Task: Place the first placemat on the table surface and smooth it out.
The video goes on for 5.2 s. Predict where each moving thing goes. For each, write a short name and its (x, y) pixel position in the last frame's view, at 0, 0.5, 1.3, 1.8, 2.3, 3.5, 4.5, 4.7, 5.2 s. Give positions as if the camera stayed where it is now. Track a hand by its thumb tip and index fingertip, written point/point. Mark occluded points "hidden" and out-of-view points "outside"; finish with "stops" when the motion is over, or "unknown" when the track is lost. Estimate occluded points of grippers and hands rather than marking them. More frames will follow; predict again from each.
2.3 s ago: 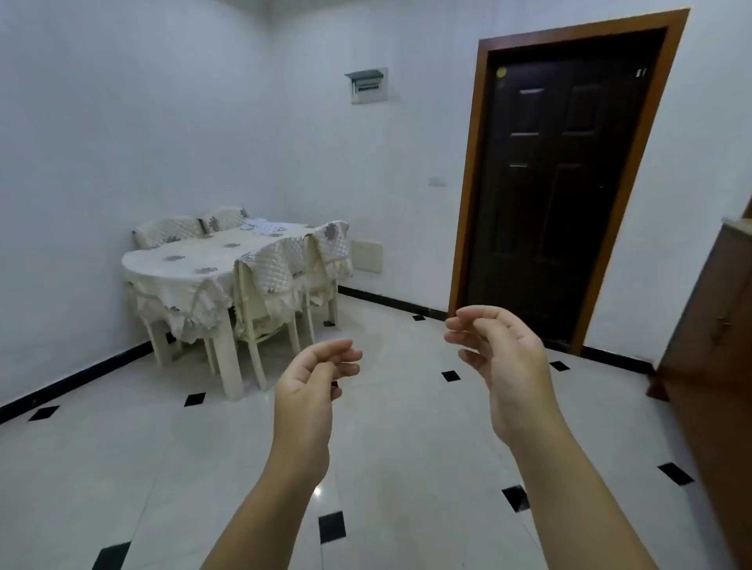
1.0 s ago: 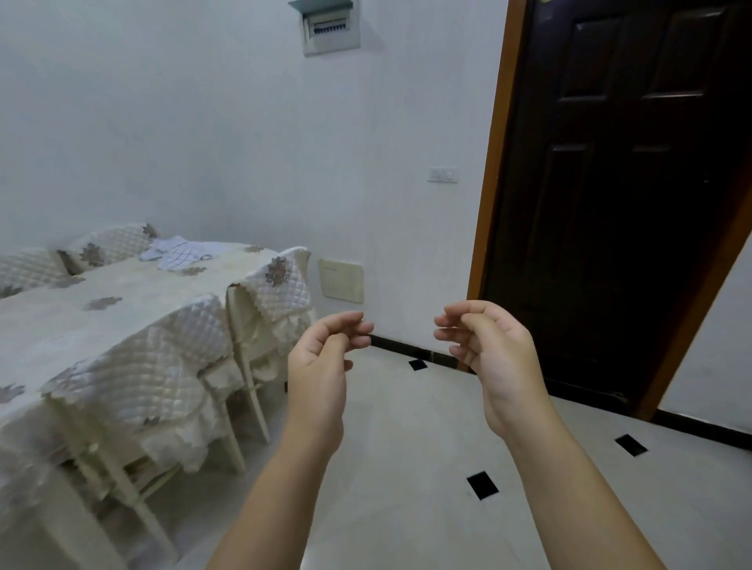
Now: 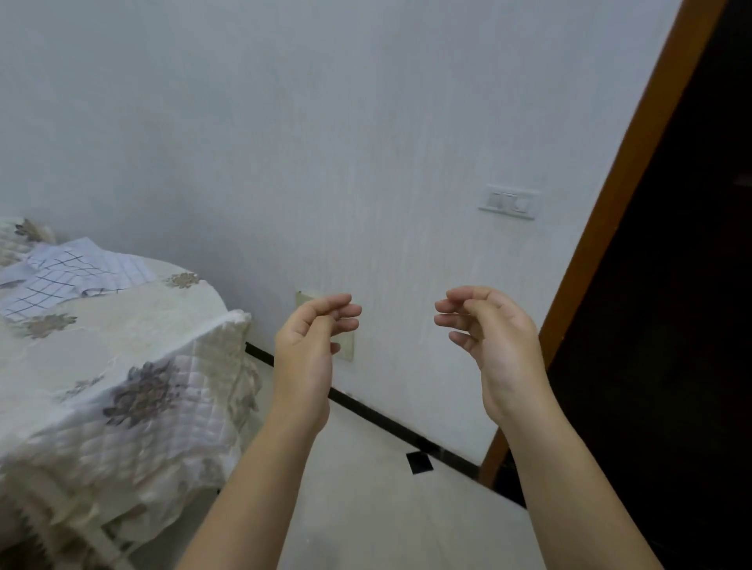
white grid-patterned placemat: hidden (80, 271) (80, 271) (80, 271) (80, 271) (97, 277) (134, 308) (139, 302) (150, 296)
left hand: (329, 319)/(352, 298) (340, 245)/(352, 232) (245, 204)/(251, 195) (166, 228)/(169, 218) (117, 267)/(115, 263) (120, 285)/(115, 283) (145, 332)/(154, 331) (137, 324)/(150, 320) (129, 325)/(130, 322)
right hand: (468, 308)/(447, 297) (403, 234)/(393, 226) (281, 194)/(274, 190) (196, 206)/(190, 201) (137, 242)/(130, 240) (110, 272)/(99, 279) (123, 280)/(124, 278) (128, 277)/(130, 273) (141, 262)/(143, 259)

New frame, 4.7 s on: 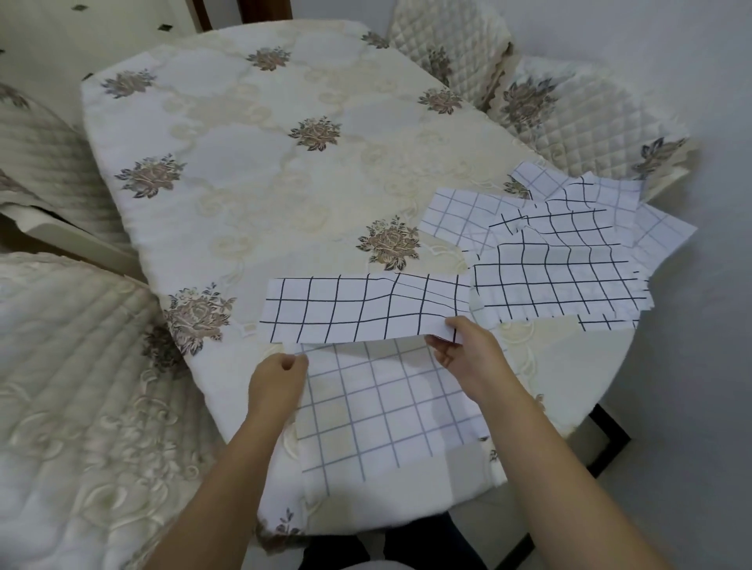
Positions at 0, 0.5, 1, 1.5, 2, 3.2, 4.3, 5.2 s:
white grid-patterned placemat: (376, 350) (391, 367) (394, 382) (397, 394) (397, 389) (409, 390) (318, 354) (313, 213)
left hand: (301, 355)/(303, 375) (286, 345)/(286, 346) (310, 409)/(303, 420) (307, 455)/(288, 480) (300, 396)/(284, 393) (359, 333)/(350, 320) (286, 258)/(297, 251) (245, 142)/(239, 139)
right hand: (442, 322)/(446, 325) (491, 339)/(493, 343) (505, 378)/(507, 385) (519, 410)/(515, 412) (512, 392)/(528, 380) (416, 321)/(409, 303) (369, 308)/(382, 307) (339, 202)/(330, 209)

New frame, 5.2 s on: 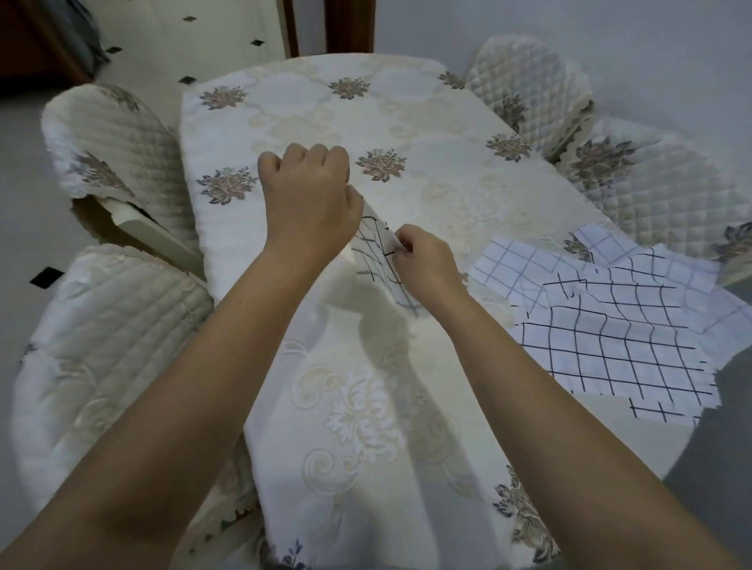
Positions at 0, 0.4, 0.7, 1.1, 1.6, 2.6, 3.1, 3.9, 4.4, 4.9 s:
white grid-patterned placemat: (378, 256) (327, 329) (340, 360) (364, 355) (363, 355) (378, 348) (378, 348) (376, 342) stops
left hand: (333, 188)/(328, 185) (386, 349)/(390, 337) (426, 377)/(427, 368) (326, 376)/(323, 365) (296, 398)/(276, 386) (338, 435)/(328, 400) (331, 389)/(329, 382) (366, 315)/(359, 297) (317, 281)/(301, 261) (369, 329)/(361, 312)
right hand: (405, 250)/(395, 255) (379, 283)/(387, 272) (399, 355)/(400, 365) (422, 363)/(430, 365) (413, 370)/(427, 365) (434, 329)/(438, 328) (451, 331)/(457, 332) (369, 292)/(374, 283) (398, 266)/(400, 243) (373, 324)/(371, 302)

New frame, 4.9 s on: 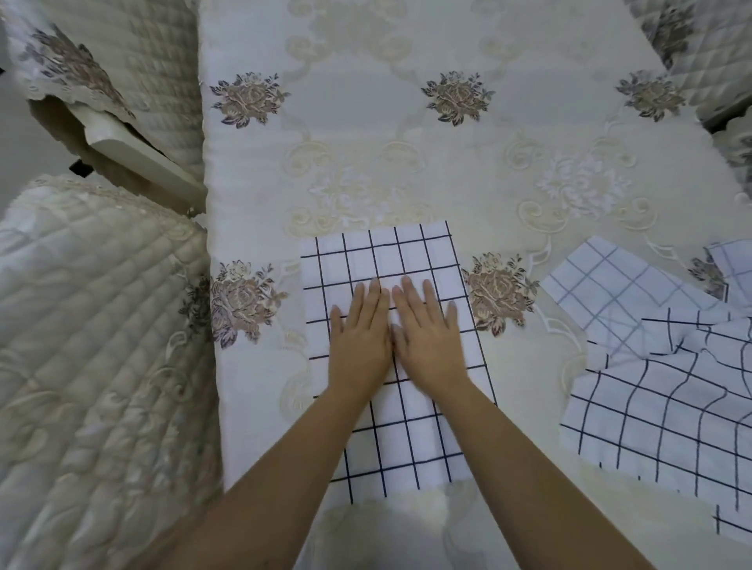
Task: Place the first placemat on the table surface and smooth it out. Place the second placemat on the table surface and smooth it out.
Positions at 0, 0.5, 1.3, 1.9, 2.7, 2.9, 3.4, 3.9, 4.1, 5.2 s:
left hand: (388, 333)/(384, 303) (305, 367)/(305, 337) (297, 450)/(302, 415) (371, 452)/(366, 404) (360, 455)/(358, 405) (360, 455)/(357, 404) (364, 455)/(359, 406) (392, 439)/(362, 411) (423, 436)/(359, 395) (543, 428)/(523, 400)
right hand: (395, 326)/(399, 294) (494, 335)/(497, 317) (504, 421)/(502, 388) (449, 433)/(457, 389) (466, 438)/(473, 391) (465, 436)/(474, 390) (464, 437)/(471, 392) (486, 443)/(477, 409) (479, 440)/(473, 390) (628, 414)/(607, 396)

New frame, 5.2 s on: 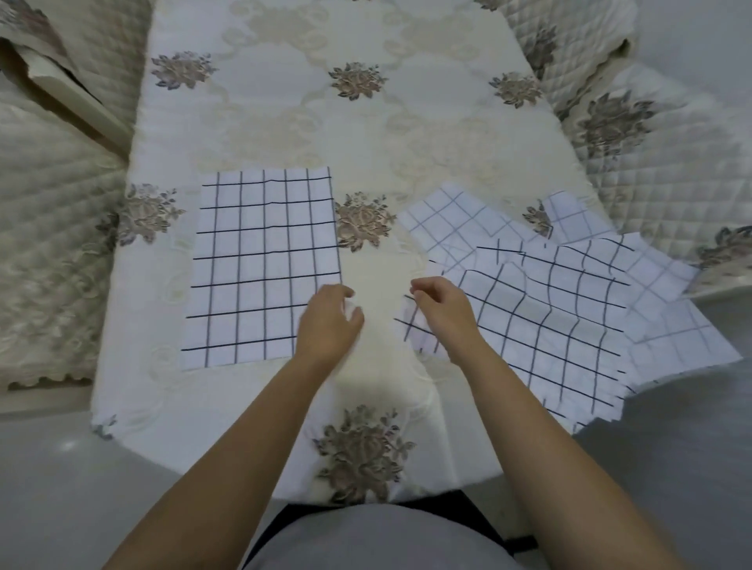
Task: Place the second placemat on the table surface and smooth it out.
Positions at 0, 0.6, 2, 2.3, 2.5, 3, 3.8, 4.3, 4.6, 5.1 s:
white grid-patterned placemat: (523, 335) (510, 324) (315, 352) (251, 374) (216, 375) (176, 366) (163, 292) (56, 174) (96, 110) outside
left hand: (357, 305)/(349, 288) (444, 389)/(445, 361) (163, 346)/(174, 358) (64, 388)/(81, 394) (20, 378)/(41, 380) outside/(11, 304) (23, 163)/(28, 164) outside outside outside
right hand: (417, 290)/(410, 282) (488, 389)/(478, 342) (320, 334)/(319, 345) (230, 342)/(235, 355) (188, 346)/(182, 363) (144, 383)/(118, 407) (64, 313)/(74, 311) outside outside outside

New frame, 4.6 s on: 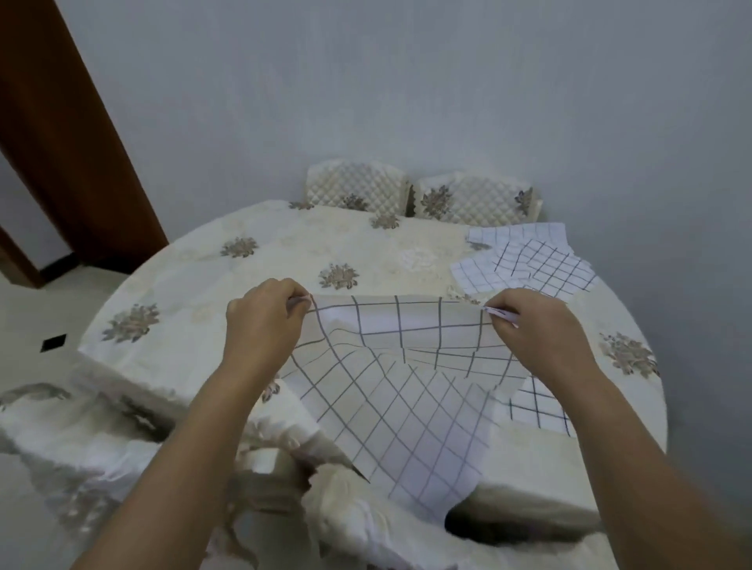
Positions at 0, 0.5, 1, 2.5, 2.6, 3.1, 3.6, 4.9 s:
white grid-patterned placemat: (405, 382) (309, 307) (184, 243) (193, 262) (211, 274) (260, 305) (258, 324) (258, 354)
left hand: (303, 289)/(306, 293) (218, 198)/(205, 211) (71, 111)/(89, 115) (119, 121)/(130, 124) (150, 141)/(158, 145) (226, 206)/(231, 210) (224, 258)/(227, 263) (219, 324)/(224, 315)
right hand: (497, 307)/(489, 309) (416, 218)/(415, 224) (310, 156)/(317, 175) (297, 145)/(308, 150) (312, 166)/(325, 173) (346, 238)/(353, 246) (341, 273)/(341, 278) (313, 356)/(336, 353)

